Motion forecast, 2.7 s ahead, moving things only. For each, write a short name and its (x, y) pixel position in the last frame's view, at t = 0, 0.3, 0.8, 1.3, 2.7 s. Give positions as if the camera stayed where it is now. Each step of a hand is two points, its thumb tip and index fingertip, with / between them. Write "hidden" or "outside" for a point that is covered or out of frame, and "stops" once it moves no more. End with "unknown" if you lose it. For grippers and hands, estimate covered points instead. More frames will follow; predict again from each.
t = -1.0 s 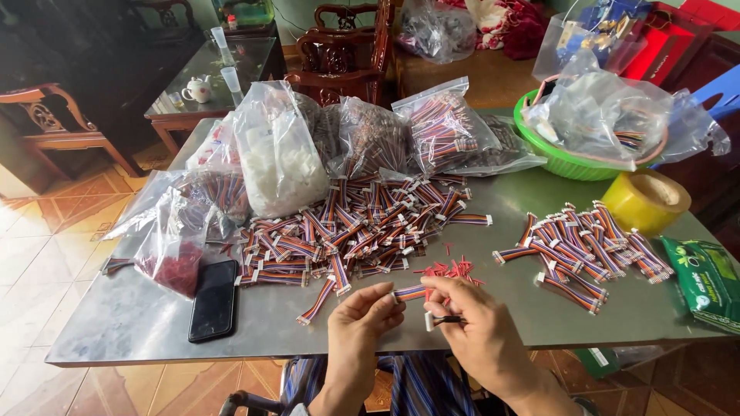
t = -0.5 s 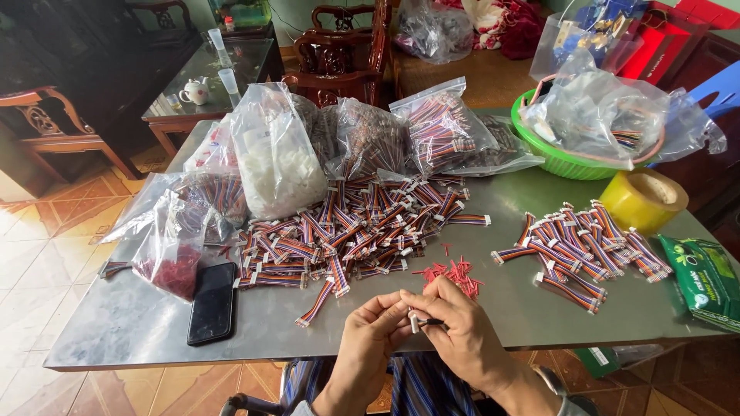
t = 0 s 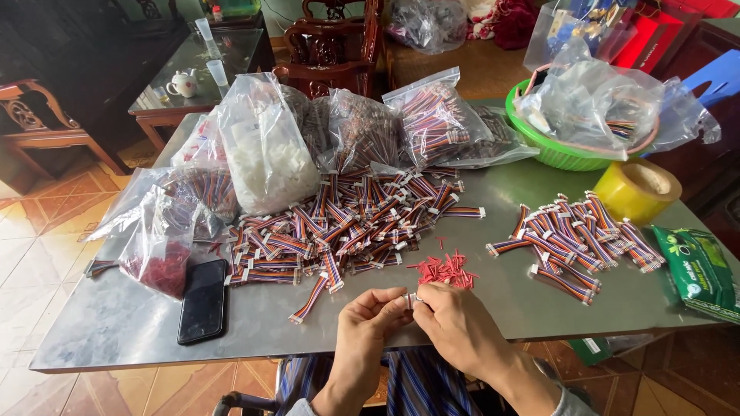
multicolored ribbon cable with white connectors: (410, 300) (465, 276) (546, 241) hidden hidden
multicolored ribbon cable with white connectors: (310, 299) (310, 299) (319, 281) (306, 283) (408, 290)
short black cable with white connector: hidden hidden hidden (483, 274) (435, 320)
left hand: (405, 299)/(406, 292) (410, 301)/(410, 297) (325, 293)/(312, 278) (293, 297)/(303, 281) (391, 291)/(396, 280)
right hand: (421, 302)/(442, 316) (418, 304)/(429, 316) (532, 254)/(552, 228) (491, 277)/(487, 272) (425, 302)/(416, 282)

